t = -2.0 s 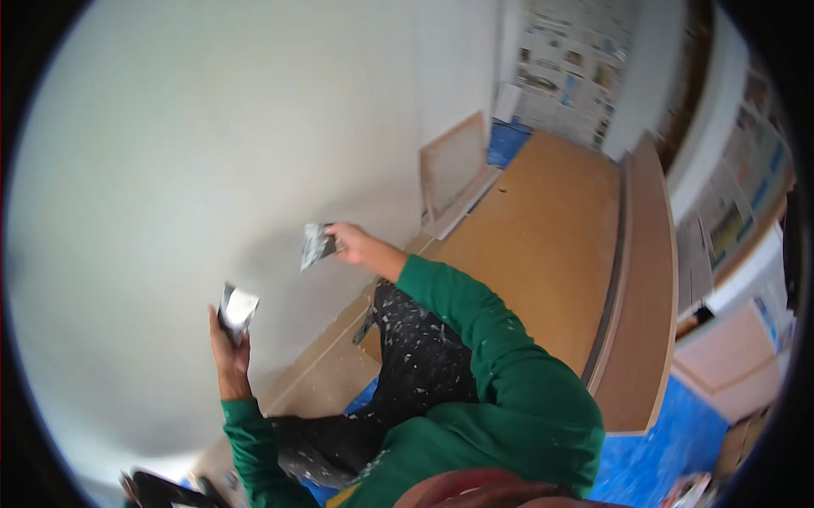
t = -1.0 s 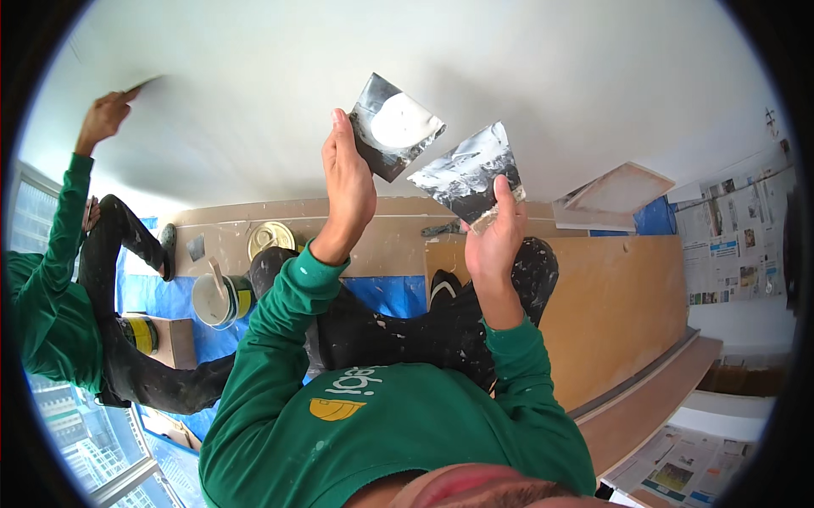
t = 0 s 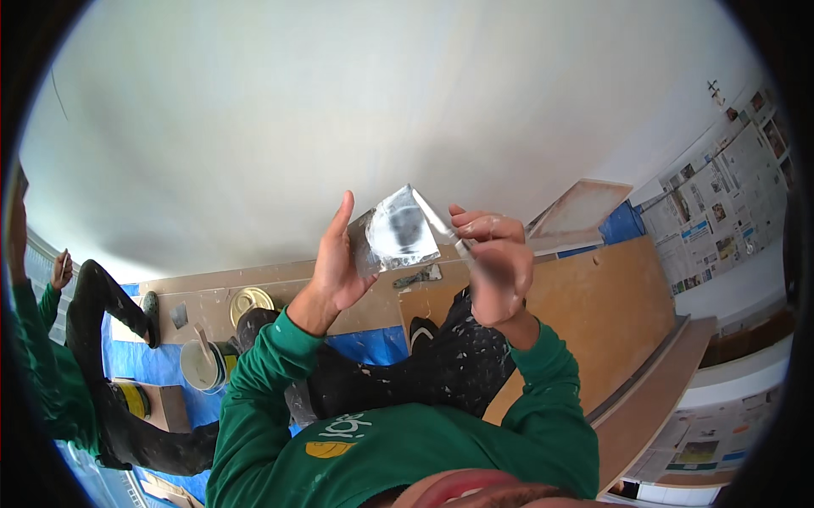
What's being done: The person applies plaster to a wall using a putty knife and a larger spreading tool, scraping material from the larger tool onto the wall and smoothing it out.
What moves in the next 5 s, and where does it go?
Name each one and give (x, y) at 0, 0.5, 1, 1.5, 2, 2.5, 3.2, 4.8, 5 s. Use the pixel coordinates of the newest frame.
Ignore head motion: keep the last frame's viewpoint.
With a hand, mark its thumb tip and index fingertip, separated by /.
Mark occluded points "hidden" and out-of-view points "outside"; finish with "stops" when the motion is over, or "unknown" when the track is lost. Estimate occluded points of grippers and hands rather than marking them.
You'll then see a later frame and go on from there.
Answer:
smaller steel putty knife: (396, 232) (386, 242) (361, 206) (361, 229) (356, 244) (351, 239) (329, 231) (342, 232) (328, 214)
wide plaster-stained scraper with wooden grip: (441, 226) (431, 199) (414, 239) (467, 84) hidden outside outside (382, 212) (419, 189)
left hand: (347, 192)/(403, 205) (343, 206)/(386, 208) (346, 254)/(348, 201) (337, 220)/(352, 223) (333, 231)/(351, 230) (326, 229)/(345, 228) (303, 220)/(321, 216) (304, 190)/(350, 196) (269, 184)/(309, 182)
right hand: (481, 269)/(474, 243) (456, 223)/(426, 209) (446, 211)/(421, 214) (511, 81)/(485, 72) unknown

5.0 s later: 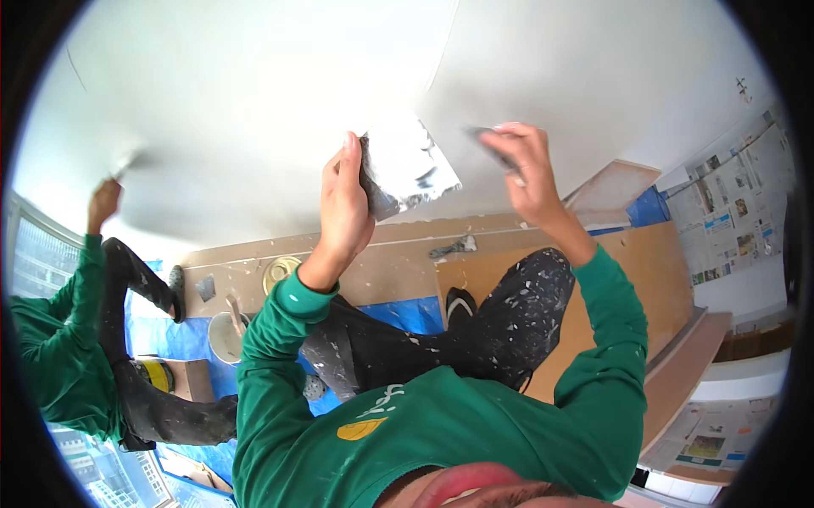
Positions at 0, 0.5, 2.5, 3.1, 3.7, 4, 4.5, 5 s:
smaller steel putty knife: (404, 170) (408, 143) (342, 188) (404, 182) (375, 146) (405, 152) (392, 210) (385, 202)
wide plaster-stained scraper with wooden grip: (493, 149) (458, 174) (425, 112) (456, 201) (484, 158) (443, 186) hidden outside
left hand: (343, 139)/(381, 138) (407, 200)/(404, 158) (306, 187)/(329, 176) (364, 151)/(405, 161) (326, 160)/(358, 131) (398, 221)/(401, 157) (361, 200)/(384, 197) (351, 197)/(375, 190)
right hand: (502, 159)/(493, 132) (487, 147)/(460, 142) (434, 133)/(423, 105) (458, 209)/(443, 182) (516, 154)/(500, 141) (474, 165)/(456, 162) unknown

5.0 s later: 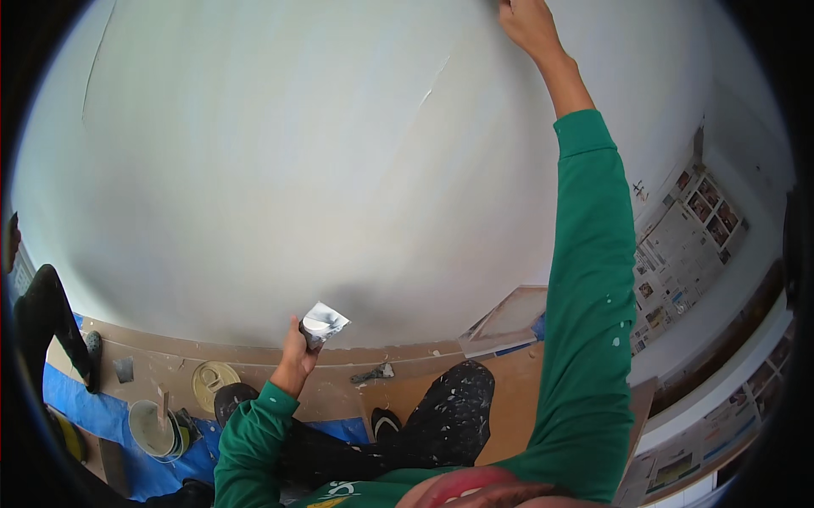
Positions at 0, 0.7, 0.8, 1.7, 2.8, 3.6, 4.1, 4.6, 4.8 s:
smaller steel putty knife: (322, 325) (300, 313) (297, 314) (321, 290) (314, 291) (285, 322) (288, 321) (324, 309) (341, 304)
wide plaster-stained scraper with wooden grip: (465, 93) (401, 141) (386, 165) (379, 298) (486, 114) (473, 73) (401, 187) (401, 272) (422, 269)
left hand: (292, 316)/(313, 313) (265, 307)/(288, 301) (262, 307)/(285, 300) (292, 258)/(324, 272) (286, 266)/(311, 275) (259, 307)/(281, 308) (262, 305)/(283, 308) (287, 291)/(315, 291) (300, 285)/(329, 285)
right hand: outside (414, 166)/(407, 135) (400, 190)/(393, 160) (379, 309)/(369, 281) (508, 148)/(498, 110) (483, 88)/(484, 59) (406, 206)/(405, 175) (420, 275)/(408, 285) (444, 281)/(428, 287)

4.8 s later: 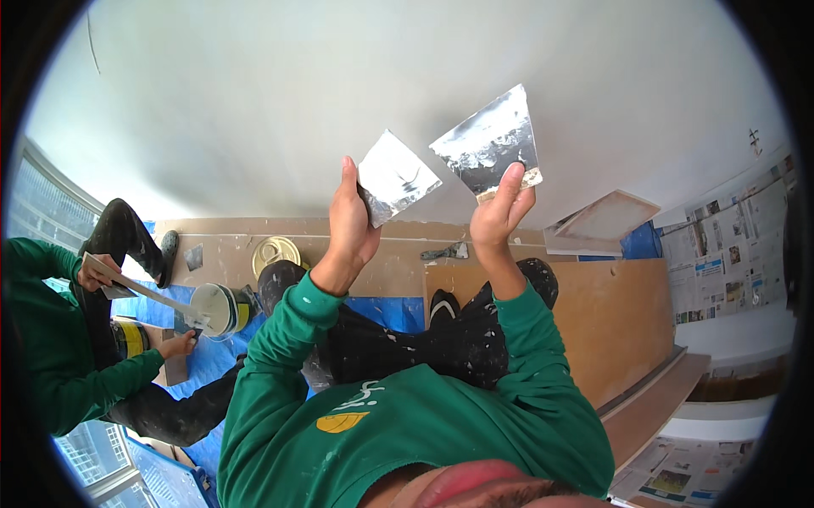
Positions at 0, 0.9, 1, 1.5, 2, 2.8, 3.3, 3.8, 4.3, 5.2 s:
smaller steel putty knife: (394, 179) (393, 154) (383, 150) (407, 138) (391, 115) (435, 116) (438, 130) (420, 182) (391, 172) (388, 170)
wide plaster-stained scraper with wooden grip: (491, 146) (421, 200) (433, 199) (478, 195) (480, 177) (443, 162) (444, 157) (455, 141) (454, 196) (454, 143)
left hand: (344, 159)/(383, 157) (344, 130)/(381, 138) (334, 120)/(371, 128) (372, 97)/(405, 114) (351, 78)/(373, 108) (412, 99)/(394, 141) (430, 131)/(403, 156) (408, 167)/(391, 183) (347, 130)/(402, 150) (329, 126)/(390, 141)
right hand: (517, 166)/(497, 170) (444, 206)/(431, 197) (457, 197)/(444, 193) (455, 204)/(456, 219) (497, 186)/(487, 186) (463, 171)/(453, 167) (460, 166)/(450, 167) (480, 157)/(468, 158) (477, 209)/(474, 190) (477, 169)/(458, 150)

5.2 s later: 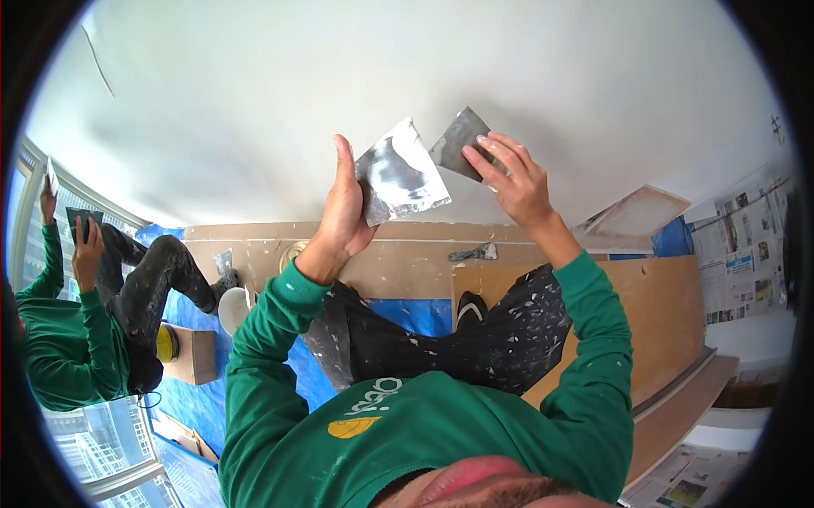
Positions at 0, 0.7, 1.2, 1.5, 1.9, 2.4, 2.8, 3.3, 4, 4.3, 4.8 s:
smaller steel putty knife: (398, 175) (414, 155) (418, 159) (426, 148) (406, 151) (420, 151) (417, 149) (441, 171) (435, 155) (438, 166) (435, 164)
wide plaster-stained scraper with wooden grip: (466, 145) (502, 150) (486, 158) (447, 199) (514, 159) (476, 172) (507, 208) (494, 174) (450, 238) (435, 244) (435, 237)
left hand: (335, 135)/(400, 146) (367, 131)/(407, 134) (375, 131)/(415, 141) (372, 116)/(419, 132) (359, 123)/(398, 131) (371, 118)/(416, 135) (369, 112)/(416, 131) (391, 118)/(445, 147) (347, 153)/(430, 160) (355, 175)/(429, 177) (368, 171)/(423, 178)
right hand: (491, 170)/(468, 152) (513, 185)/(500, 169) (494, 189)/(481, 173) (464, 203)/(449, 192) (535, 188)/(528, 169) (484, 198)/(470, 188) (497, 196)/(489, 212) (503, 179)/(496, 184) (477, 210)/(459, 193) (456, 209)/(440, 199) (467, 200)/(445, 189)

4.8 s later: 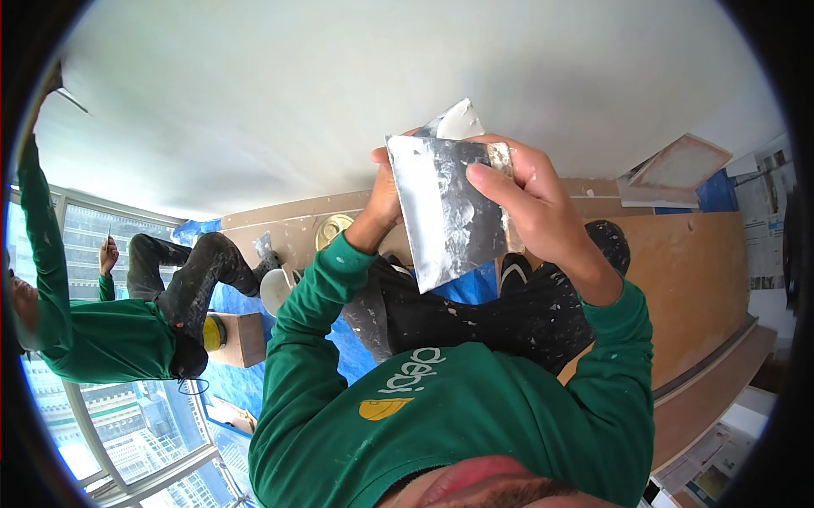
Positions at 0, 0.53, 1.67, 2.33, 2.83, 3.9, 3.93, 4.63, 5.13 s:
smaller steel putty knife: (452, 123) (450, 122) (411, 161) (293, 173) (340, 161) (315, 176) stops
wide plaster-stained scraper with wooden grip: (452, 207) (525, 170) (440, 123) (357, 187) outside hidden hidden outside (394, 57)
left hand: (376, 141)/(443, 140) (386, 111)/(417, 141) (360, 131)/(410, 124) (311, 246)/(291, 171) (301, 166)/(324, 152) (285, 188)/(301, 172) (284, 189)/(299, 173) (284, 185)/(302, 167) (284, 184)/(305, 164)
right hand: (482, 162)/(459, 151) (559, 174)/(557, 155) (474, 140)/(436, 139) (383, 136)/(356, 153) unknown

